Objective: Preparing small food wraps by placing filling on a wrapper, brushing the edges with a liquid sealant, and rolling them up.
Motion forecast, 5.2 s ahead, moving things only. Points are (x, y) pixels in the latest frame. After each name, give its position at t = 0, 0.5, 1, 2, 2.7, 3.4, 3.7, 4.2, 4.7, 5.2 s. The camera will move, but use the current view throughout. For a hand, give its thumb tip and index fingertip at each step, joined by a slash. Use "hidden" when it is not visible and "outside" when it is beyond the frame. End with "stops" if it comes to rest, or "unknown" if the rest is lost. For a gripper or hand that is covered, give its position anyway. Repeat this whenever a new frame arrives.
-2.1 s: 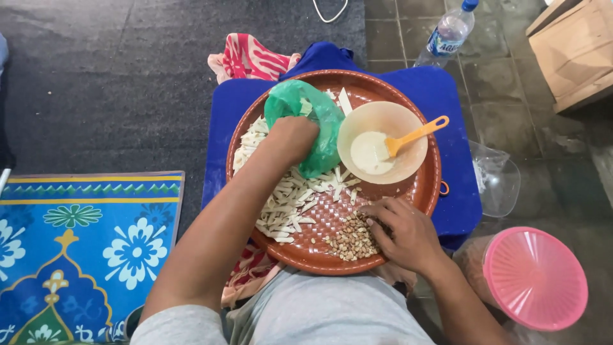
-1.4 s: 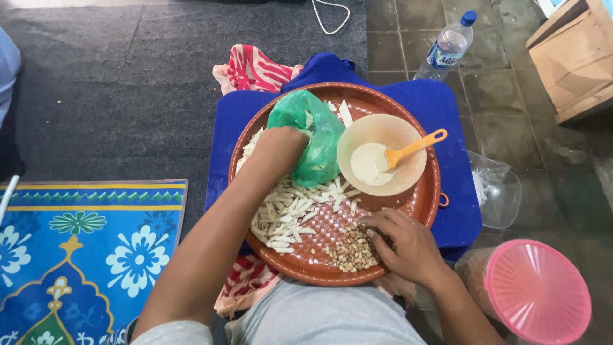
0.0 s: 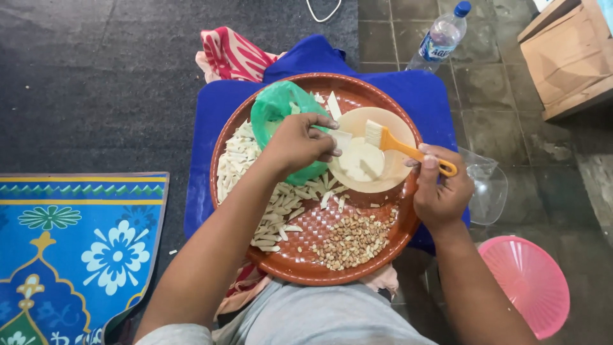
small white dough wrapper: (340, 141) (351, 145) (353, 140) (363, 143) (357, 145) (344, 148) (346, 155) (344, 157) stops
left hand: (330, 144)/(334, 128) (347, 142)/(347, 134) (344, 140)/(345, 133) (356, 144)/(356, 136) (350, 148)/(348, 142) (339, 153)/(336, 144) (339, 159)/(336, 152) (338, 161)/(335, 152) (342, 165)/(339, 155) (341, 167)/(337, 157)
right hand: (437, 156)/(427, 146) (425, 160)/(417, 152) (445, 164)/(435, 151) (438, 176)/(430, 166) (438, 176)/(430, 168) (421, 171)/(476, 140) (369, 229)/(366, 222) (354, 228)/(355, 221) (346, 224)/(345, 218) (350, 229)/(355, 215)

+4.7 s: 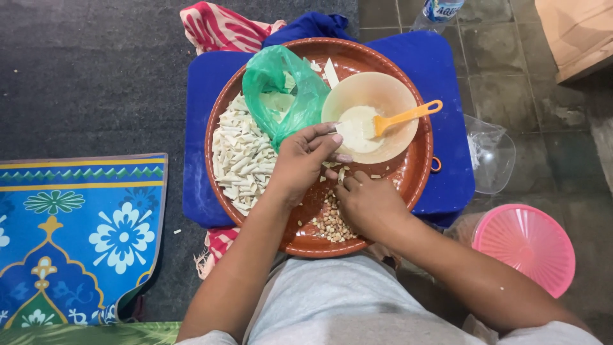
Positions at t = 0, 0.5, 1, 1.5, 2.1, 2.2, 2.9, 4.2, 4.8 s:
small white dough wrapper: (344, 132) (345, 134) (361, 146) (356, 150) (359, 148) (359, 148) (355, 150) (364, 163) (366, 161)
left hand: (339, 138)/(336, 129) (338, 141)/(334, 131) (347, 159)/(344, 141) (352, 160)/(349, 149) (353, 156)/(350, 150) (354, 156)/(351, 150) (351, 156)/(339, 140) (365, 171)/(336, 140) (361, 164)/(339, 139)
right hand: (346, 201)/(345, 194) (350, 205)/(355, 191) (371, 167)/(371, 159) (366, 158)/(363, 147) (368, 156)/(368, 148) (368, 157)/(366, 149) (371, 157)/(371, 139) (373, 176)/(370, 167) (382, 177)/(373, 166)

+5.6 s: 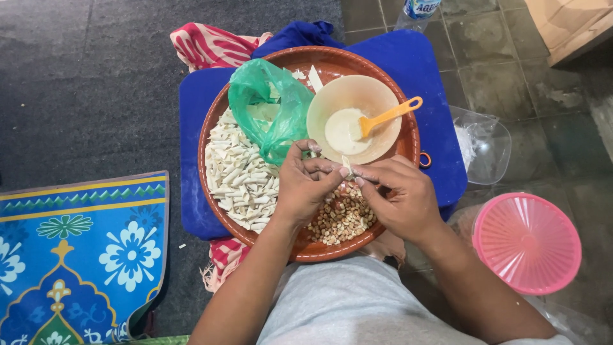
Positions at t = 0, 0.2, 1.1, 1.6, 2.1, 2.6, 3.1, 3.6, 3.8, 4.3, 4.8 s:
left hand: (343, 169)/(317, 151) (343, 168)/(315, 152) (352, 175)/(332, 161) (346, 173)/(331, 159) (343, 175)/(330, 157) (340, 171)/(328, 158) (339, 166)/(322, 157) (343, 167)/(322, 158) (343, 168)/(320, 159) (336, 170)/(318, 150) (345, 177)/(324, 149)
right hand: (359, 179)/(353, 170) (359, 180)/(352, 170) (361, 175)/(356, 171) (357, 170)/(352, 168) (357, 167)/(354, 166) (349, 168)/(349, 167) (349, 174)/(345, 162) (354, 176)/(347, 161) (354, 176)/(345, 164) (359, 179)/(345, 167) (354, 176)/(356, 169)

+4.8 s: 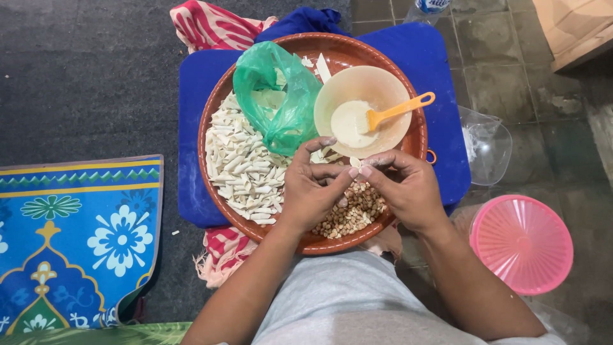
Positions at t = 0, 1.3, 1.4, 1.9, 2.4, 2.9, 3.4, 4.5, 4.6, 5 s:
small white dough wrapper: (356, 164) (361, 170) (362, 170) (362, 174) (360, 168) (300, 177) hidden hidden hidden hidden
left hand: (352, 173)/(331, 142) (355, 177)/(331, 136) (354, 178)/(329, 137) (357, 182)/(334, 141) (355, 180)/(335, 146) (299, 185)/(276, 146) (220, 162)/(214, 138) (273, 117)/(275, 116) stops
right hand: (361, 172)/(363, 165) (368, 175)/(369, 165) (368, 175)/(369, 165) (369, 177)/(369, 162) (368, 178)/(368, 162) (369, 176)/(368, 164) (359, 180)/(357, 169) (354, 193)/(351, 188) stops

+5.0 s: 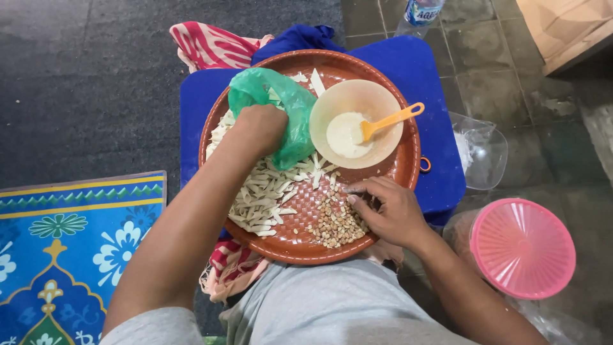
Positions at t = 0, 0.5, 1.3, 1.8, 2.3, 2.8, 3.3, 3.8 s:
left hand: (272, 129)/(273, 131) (260, 125)/(262, 126) (261, 134)/(259, 133) (262, 131)/(264, 129) (287, 122)/(288, 125) (285, 127)/(282, 124) (280, 128)/(283, 130) (277, 119)/(278, 119)

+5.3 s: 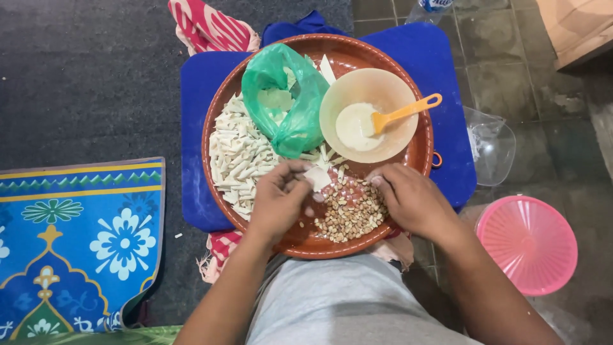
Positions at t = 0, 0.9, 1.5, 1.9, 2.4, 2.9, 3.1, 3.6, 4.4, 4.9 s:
orange-handled pastry brush: (399, 113) (399, 113) (399, 113) (399, 113) (378, 124) (412, 110) (408, 116) (408, 111) (414, 92) (412, 91)
small white dough wrapper: (317, 177) (352, 179) (353, 177) (347, 175) (336, 116) (354, 113) (361, 110) (361, 111) (360, 118) (354, 114)
left hand: (308, 181)/(311, 170) (346, 186)/(347, 188) (348, 187)/(348, 185) (344, 183)/(338, 176) (331, 123)/(313, 102) (345, 118)/(332, 91) (350, 116)/(337, 86) (349, 116)/(341, 84) (348, 127)/(349, 90) (344, 121)/(341, 80)
right hand: (379, 184)/(375, 179) (362, 185)/(368, 175) (362, 189)/(375, 172) (408, 155)/(416, 148) (388, 121)/(390, 117) (440, 117)/(431, 107) (430, 126)/(426, 117) (434, 114)/(425, 107) (446, 77)/(439, 77) (442, 76)/(435, 76)

